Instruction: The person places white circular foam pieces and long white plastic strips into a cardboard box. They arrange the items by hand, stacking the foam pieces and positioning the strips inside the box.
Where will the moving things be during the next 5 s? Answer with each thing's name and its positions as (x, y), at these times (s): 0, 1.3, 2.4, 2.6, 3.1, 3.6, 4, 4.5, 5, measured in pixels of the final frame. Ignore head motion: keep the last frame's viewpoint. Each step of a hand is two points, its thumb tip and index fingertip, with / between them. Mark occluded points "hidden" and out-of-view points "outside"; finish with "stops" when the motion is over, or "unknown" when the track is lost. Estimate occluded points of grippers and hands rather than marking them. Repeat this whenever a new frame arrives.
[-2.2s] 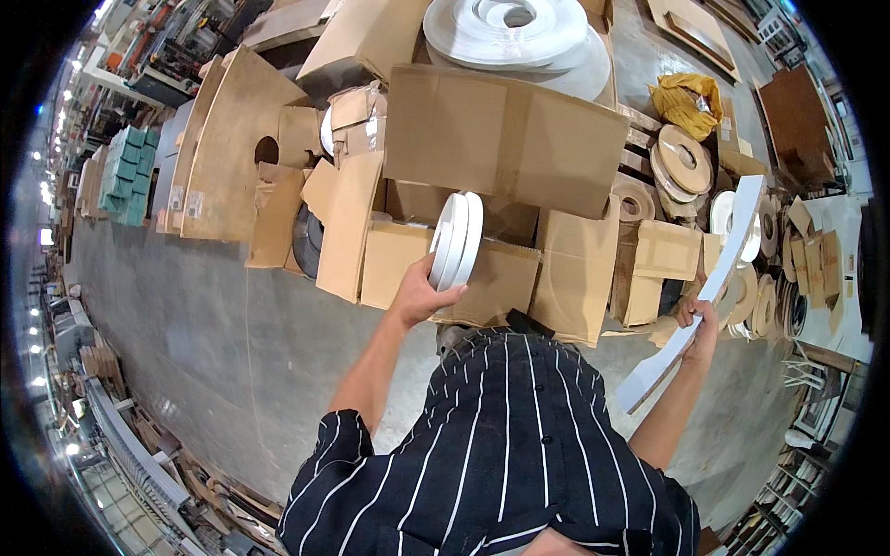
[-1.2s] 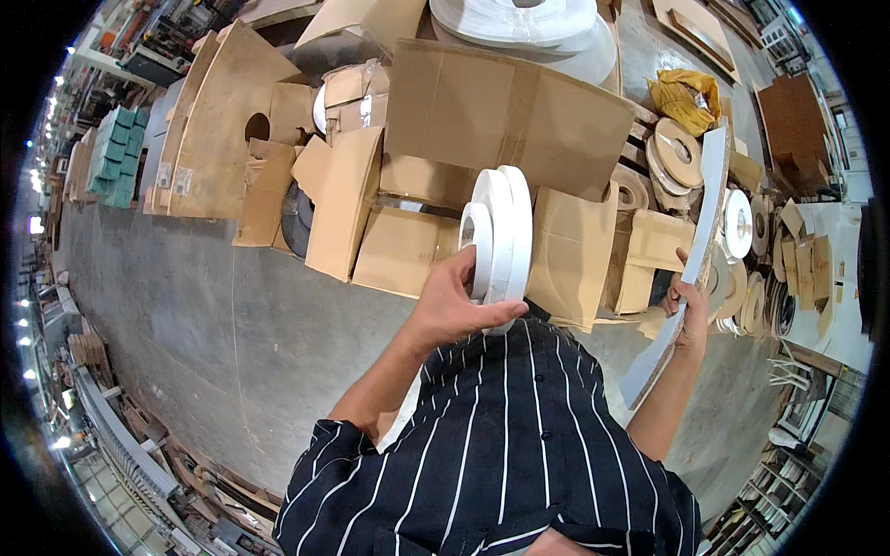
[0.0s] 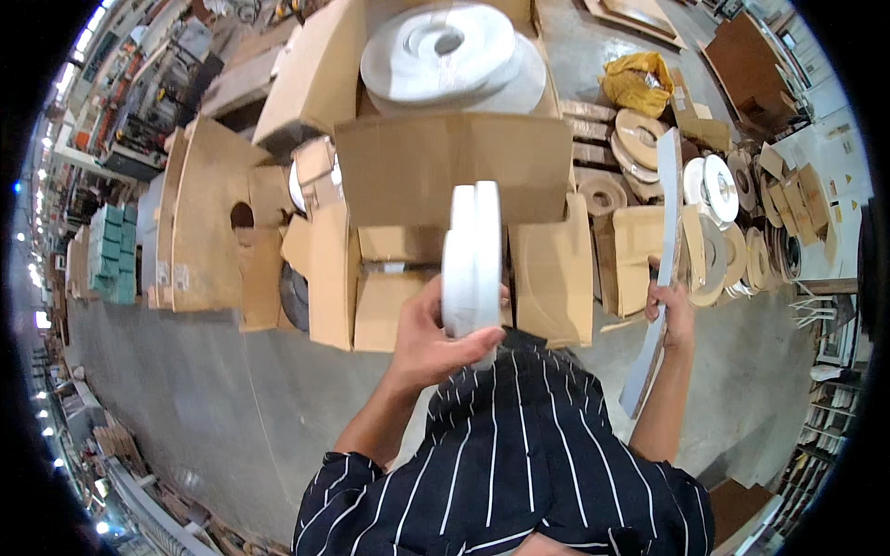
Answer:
bunch of white edge-banding rolls: (473, 264) (447, 41) stops
long white strip with holes: (666, 275) (658, 324) (576, 445) (572, 458) (598, 444) (632, 371) (598, 380) (549, 180) (440, 55)
cardboard box flap: (417, 309) (417, 309) (437, 383) (445, 370) stops
left hand: (501, 334)/(488, 283) (411, 175)/(398, 167) (452, 429)/(447, 401) (456, 418)/(447, 399) (468, 325)/(456, 307) (464, 322)/(455, 306) (472, 324)/(455, 290) (471, 333)/(456, 292) (474, 332)/(459, 298)
right hand: (657, 288)/(654, 260) (647, 333)/(652, 315) (565, 454)/(569, 450) (559, 469)/(562, 468) (581, 453)/(588, 450) (606, 399)/(626, 383) (580, 410)/(600, 389) (542, 211)/(568, 181) (429, 65)/(447, 41)

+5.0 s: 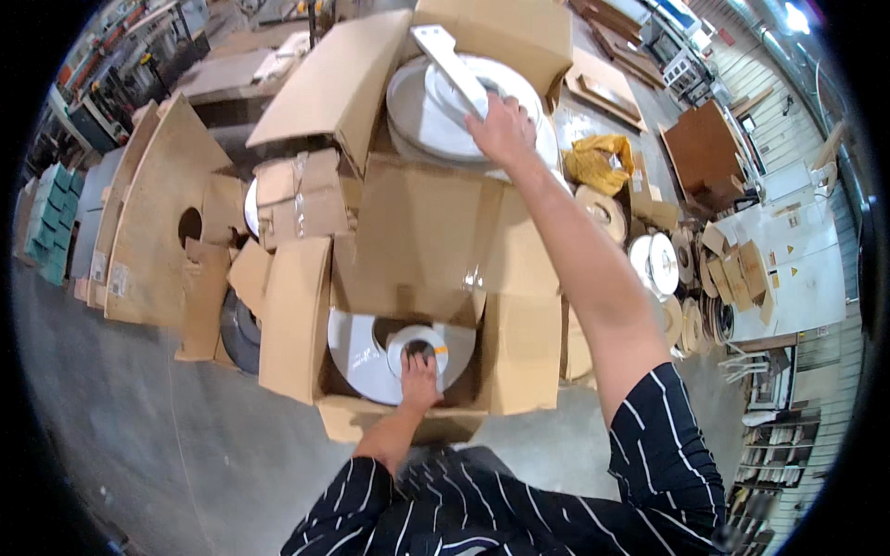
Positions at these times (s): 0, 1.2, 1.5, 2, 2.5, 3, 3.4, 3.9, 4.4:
long white strip with holes: (489, 114) (595, 223) stops
small white roll with yellow tape: (417, 353) (495, 403) (537, 421) (521, 428) (538, 420) (538, 415) (554, 413) (571, 413) (574, 417)
smaller white roll with yellow tape: hidden hidden (572, 431) (561, 438) (575, 434) (569, 431) (587, 428) (597, 434) (599, 438)
large white edge-banding roll: (399, 350) (490, 409) (561, 421) (570, 419) (571, 416) (560, 419) (581, 414) (592, 420) (594, 423)
left hand: (440, 393)/(429, 358) (504, 446)/(490, 408) (560, 476)/(531, 419) (543, 475)/(526, 437) (556, 472)/(542, 430) (556, 459)/(542, 421) (573, 453)/(556, 417) (578, 460)/(569, 423) (580, 464)/(570, 423)
right hand: (472, 119)/(493, 101) (489, 412)/(463, 390) (586, 417)/(522, 393) (582, 452)/(541, 386) (584, 448)/(541, 385) (572, 431)/(544, 391) (596, 437)/(562, 394) (608, 449)/(576, 399) (610, 452)/(577, 402)

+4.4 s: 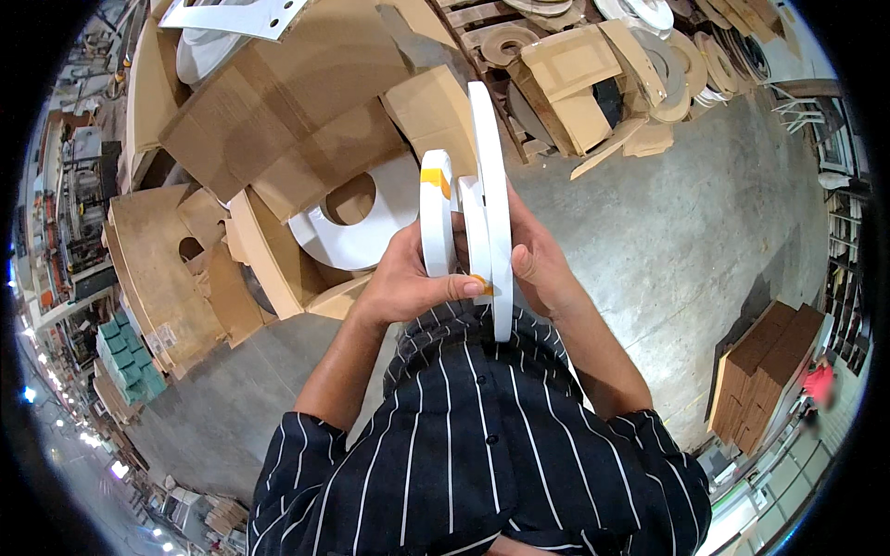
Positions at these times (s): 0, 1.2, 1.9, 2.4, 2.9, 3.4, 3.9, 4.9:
small white roll with yellow tape: (437, 215) (448, 228) (449, 235) (444, 230) (370, 212) (376, 228) (448, 215) (510, 245)
smaller white roll with yellow tape: (474, 238) (480, 241) (482, 247) (476, 231) (401, 205) (381, 207) stops
large white edge-banding roll: (494, 211) (500, 214) (501, 218) (517, 213) (520, 212) (522, 216) (507, 214) (528, 224)
left hand: (483, 286)/(472, 221) (498, 296)/(485, 232) (499, 303)/(483, 231) (496, 283)/(489, 239) (414, 248)/(398, 223) (405, 234)/(383, 218) (456, 229)/(458, 213) (529, 310)/(519, 228)
right hand: (523, 254)/(495, 184) (522, 203)/(497, 179) (527, 208)/(498, 186) (555, 200)/(511, 185) (559, 201)/(522, 187) (574, 207)/(521, 205) (544, 207)/(517, 179) (555, 219)/(523, 180)

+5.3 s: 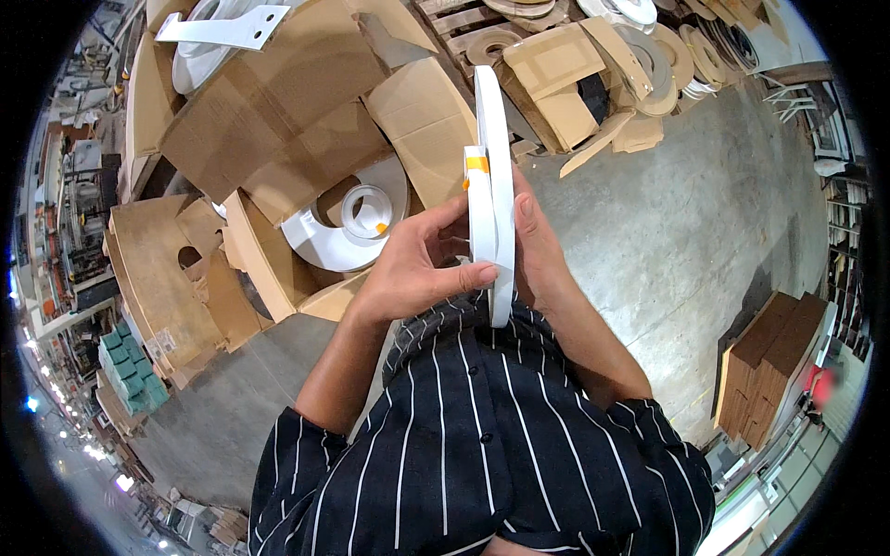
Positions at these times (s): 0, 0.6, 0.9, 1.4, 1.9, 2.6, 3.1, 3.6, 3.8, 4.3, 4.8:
small white roll with yellow tape: (480, 213) (485, 202) (458, 253) (361, 348) (338, 245) (368, 214) (359, 239) (360, 400) (366, 433) (380, 455) (384, 445)
smaller white roll with yellow tape: (366, 211) (366, 211) (366, 211) (366, 211) (366, 211) (369, 220) (371, 228) (367, 391) (367, 427) (378, 449) (378, 440)
large white edge-banding roll: (498, 196) (507, 188) (488, 214) (399, 318) (550, 288) (633, 189) (560, 157) (371, 343) (347, 407) (356, 450) (359, 445)
left hand: (498, 275)/(489, 204) (514, 241)/(501, 198) (477, 251)/(489, 236) (396, 350)/(387, 311) (374, 254)/(356, 252) (396, 214)/(378, 209) (359, 229)/(364, 216) (371, 413)/(347, 355) (370, 444)/(342, 394) (365, 456)/(353, 431) (374, 440)/(362, 422)
right hand: (527, 191)/(498, 164) (535, 190)/(515, 156) (500, 253)/(495, 179) (435, 386)/(411, 267) (610, 328)/(562, 241) (683, 195)/(655, 170) (634, 164)/(584, 128) (404, 378)/(371, 292) (363, 437)/(336, 369) (368, 478)/(336, 445) (375, 478)/(342, 445)

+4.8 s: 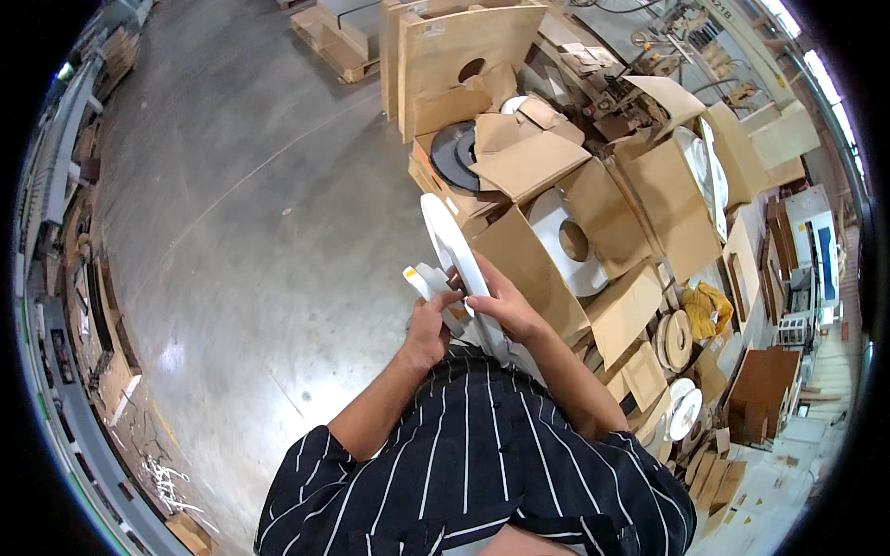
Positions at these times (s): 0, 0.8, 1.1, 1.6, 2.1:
long white strip with holes: (716, 178) (716, 178) (717, 190) (721, 190) (628, 167)
large white edge-banding roll: (463, 275) (426, 276) (409, 322) (425, 366) (378, 366)
left hand: (454, 290)/(460, 274) (405, 259)/(420, 268) (395, 312)/(411, 330) (407, 370)/(424, 379) (361, 359)/(374, 365)
right hand: (471, 304)/(461, 253) (620, 204)/(625, 183) (707, 187)/(723, 188) (710, 188)/(723, 189) (648, 190)/(650, 162)

